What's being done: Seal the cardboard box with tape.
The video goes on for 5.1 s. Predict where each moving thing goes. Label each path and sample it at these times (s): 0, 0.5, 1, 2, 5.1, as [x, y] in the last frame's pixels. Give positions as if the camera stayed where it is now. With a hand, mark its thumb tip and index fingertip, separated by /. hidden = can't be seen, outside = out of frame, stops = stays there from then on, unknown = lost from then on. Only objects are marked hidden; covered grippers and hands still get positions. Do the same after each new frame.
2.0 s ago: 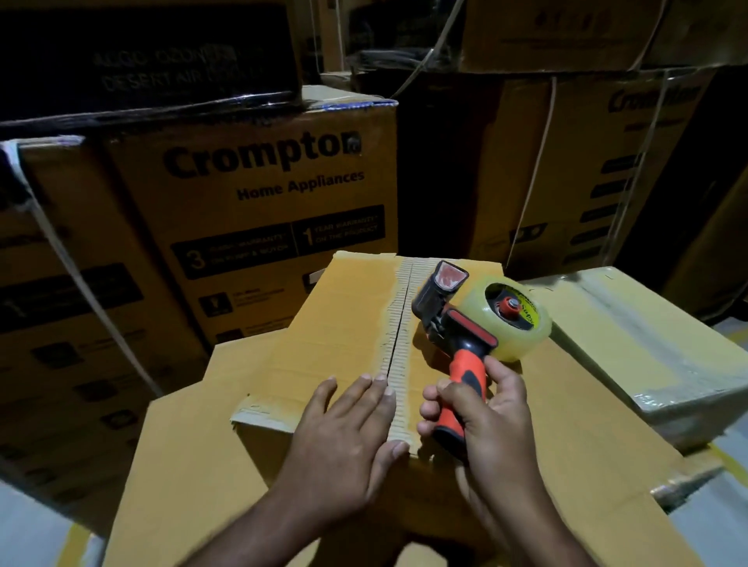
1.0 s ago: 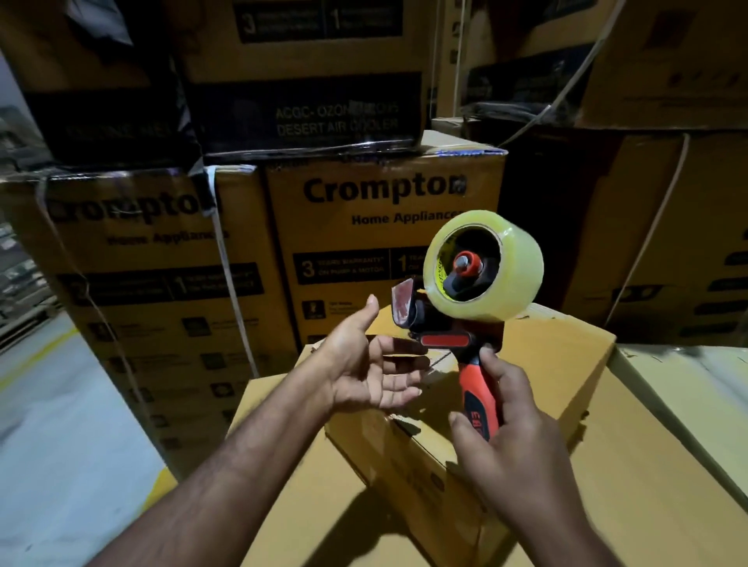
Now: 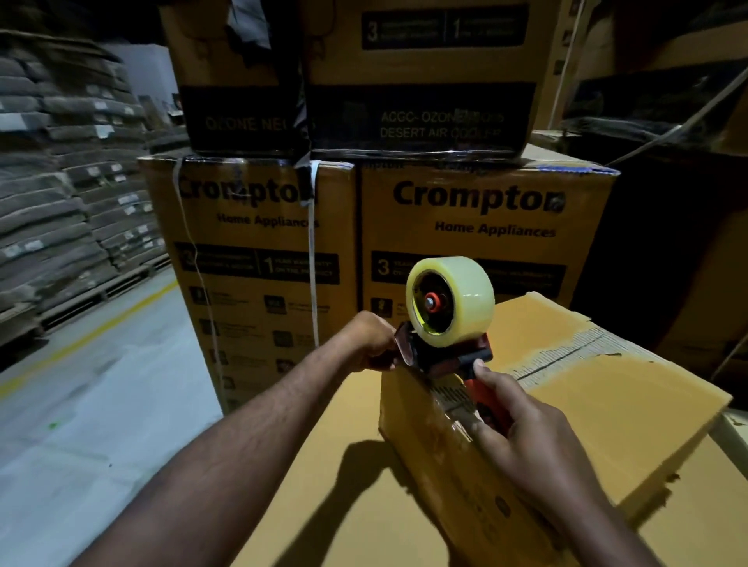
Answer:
red and black tape dispenser with clear tape roll: [450, 339] [448, 345] [442, 352] [437, 352] [561, 532]
left hand: [404, 342]/[405, 351] [399, 331]/[397, 336] [387, 331]/[383, 335] [386, 340]/[391, 345] unknown
right hand: [468, 425]/[472, 356] [469, 425]/[473, 356] [468, 443]/[467, 366] [466, 432]/[461, 359] outside

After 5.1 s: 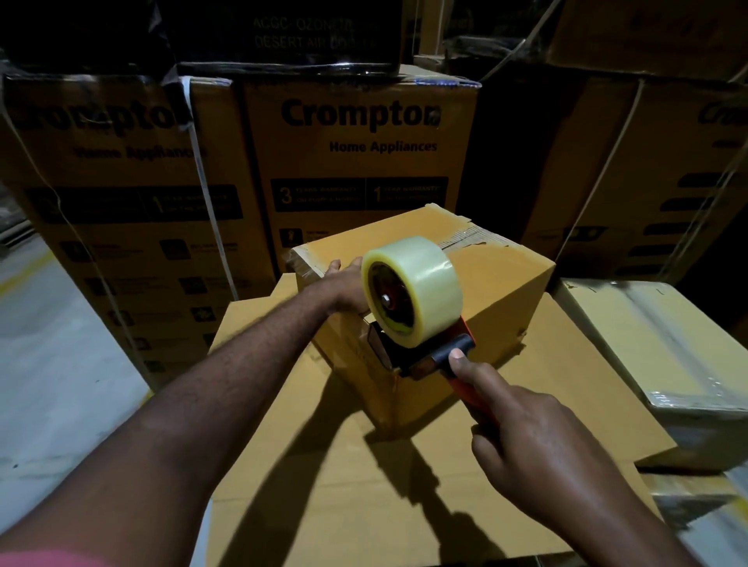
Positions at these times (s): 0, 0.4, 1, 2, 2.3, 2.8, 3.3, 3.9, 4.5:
red and black tape dispenser with clear tape roll: [418, 331] [417, 330] [453, 384] [449, 390] [459, 383] [475, 298] [415, 252] [397, 253] [406, 255]
plain brown cardboard box with torn seam: [450, 292] [450, 292] [450, 292] [450, 292] [450, 292] [430, 333] [452, 317] stops
right hand: [464, 407]/[468, 329] [464, 409]/[468, 331] [492, 480]/[506, 392] [474, 496]/[471, 404] [488, 480]/[486, 401] [484, 410]/[500, 308] [396, 313]/[424, 271] [385, 313]/[411, 266] [393, 315]/[417, 268]

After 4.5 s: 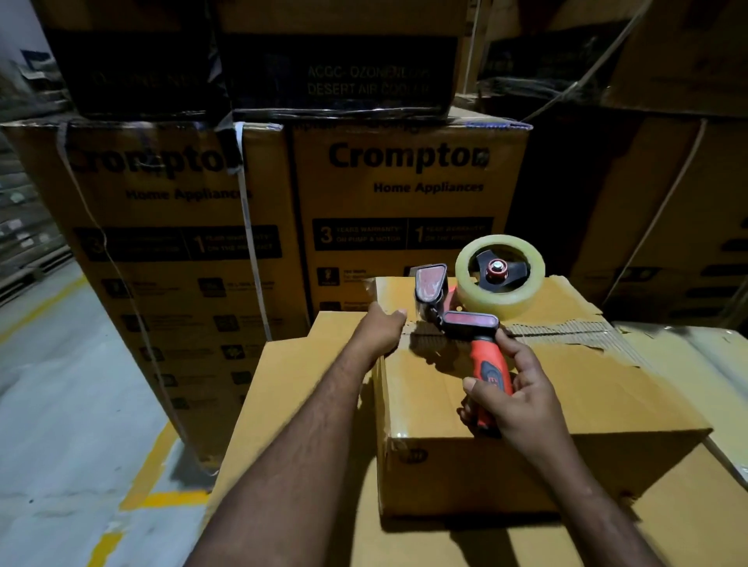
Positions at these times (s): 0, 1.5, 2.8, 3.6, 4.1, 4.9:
red and black tape dispenser with clear tape roll: [479, 313] [468, 309] [471, 315] [462, 314] [571, 324] outside
plain brown cardboard box with torn seam: [532, 380] [532, 380] [532, 380] [511, 382] [493, 372] [493, 372]
left hand: [405, 308]/[385, 309] [368, 287]/[375, 276] [427, 419]/[405, 365] [358, 387]/[351, 354] [476, 277]/[514, 318] [711, 313]/[727, 323]
right hand: [465, 382]/[491, 328] [469, 363]/[481, 326] [464, 366]/[480, 331] [463, 371]/[477, 332] [563, 414]/[587, 355] outside

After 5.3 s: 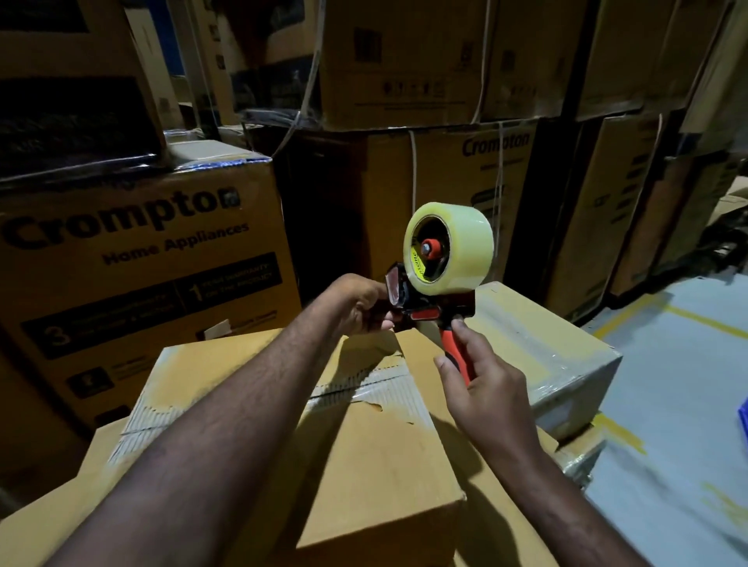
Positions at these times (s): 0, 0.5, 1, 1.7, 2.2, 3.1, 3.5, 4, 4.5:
red and black tape dispenser with clear tape roll: [438, 292] [425, 310] [417, 311] [416, 314] [417, 313] [438, 356] [453, 395] [466, 428] [502, 485]
left hand: [390, 295]/[396, 305] [388, 301]/[386, 308] [381, 297]/[378, 303] [379, 302]/[371, 304] [388, 303]/[379, 323] [417, 350]/[425, 327] [424, 348]/[427, 337] [435, 383]/[445, 388] [444, 402]/[452, 419]
right hand: [439, 364]/[457, 319] [421, 364]/[439, 324] [413, 370]/[431, 328] [414, 364]/[427, 323] [434, 366]/[435, 314] [454, 424]/[459, 353] [470, 478]/[477, 393] [494, 535]/[492, 431] outside/[538, 490]

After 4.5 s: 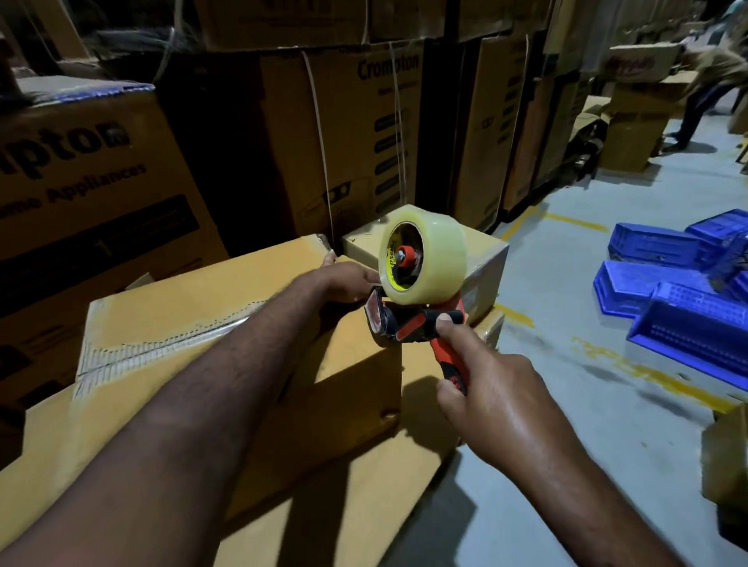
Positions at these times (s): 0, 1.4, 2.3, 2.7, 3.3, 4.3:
red and black tape dispenser with clear tape roll: [418, 299] [438, 367] [421, 356] [418, 379] [388, 352] [395, 330]
plain brown cardboard box with torn seam: [240, 362] [240, 362] [240, 362] [240, 362] [149, 382] [124, 367]
left hand: [375, 289]/[383, 299] [407, 321]/[403, 320] [386, 335]/[400, 328] [390, 353]/[403, 327] [321, 341]/[321, 317] [321, 322]/[306, 284]
right hand: [441, 367]/[441, 295] [451, 494]/[464, 414] [456, 473]/[451, 398] [429, 471]/[437, 408] [385, 417]/[393, 369] [398, 341]/[400, 326]

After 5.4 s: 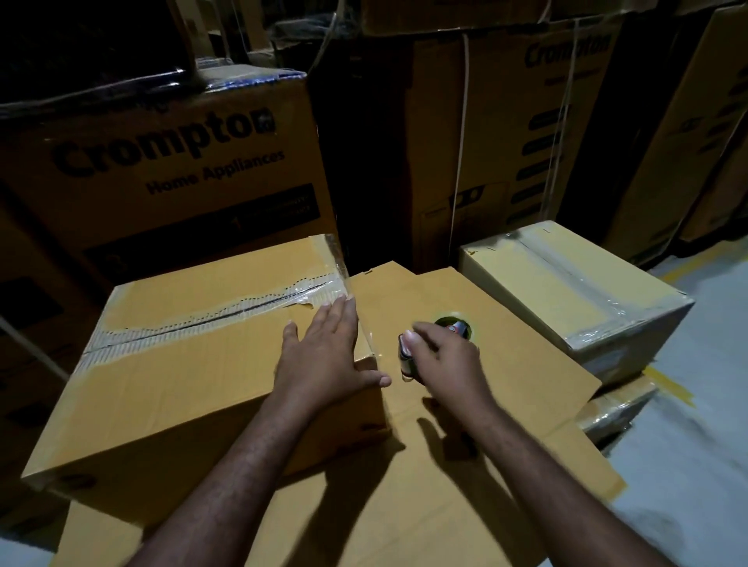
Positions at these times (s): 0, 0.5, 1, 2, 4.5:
red and black tape dispenser with clear tape roll: [450, 330] [442, 360] stops
left hand: [391, 373]/[351, 289] [334, 305]/[321, 270] [347, 291]/[323, 249] [338, 235]/[333, 238] [345, 263]/[336, 243]
right hand: [411, 332]/[415, 321] [346, 331]/[354, 288] [340, 328]/[360, 297] [341, 308]/[351, 291] [303, 423]/[333, 353]

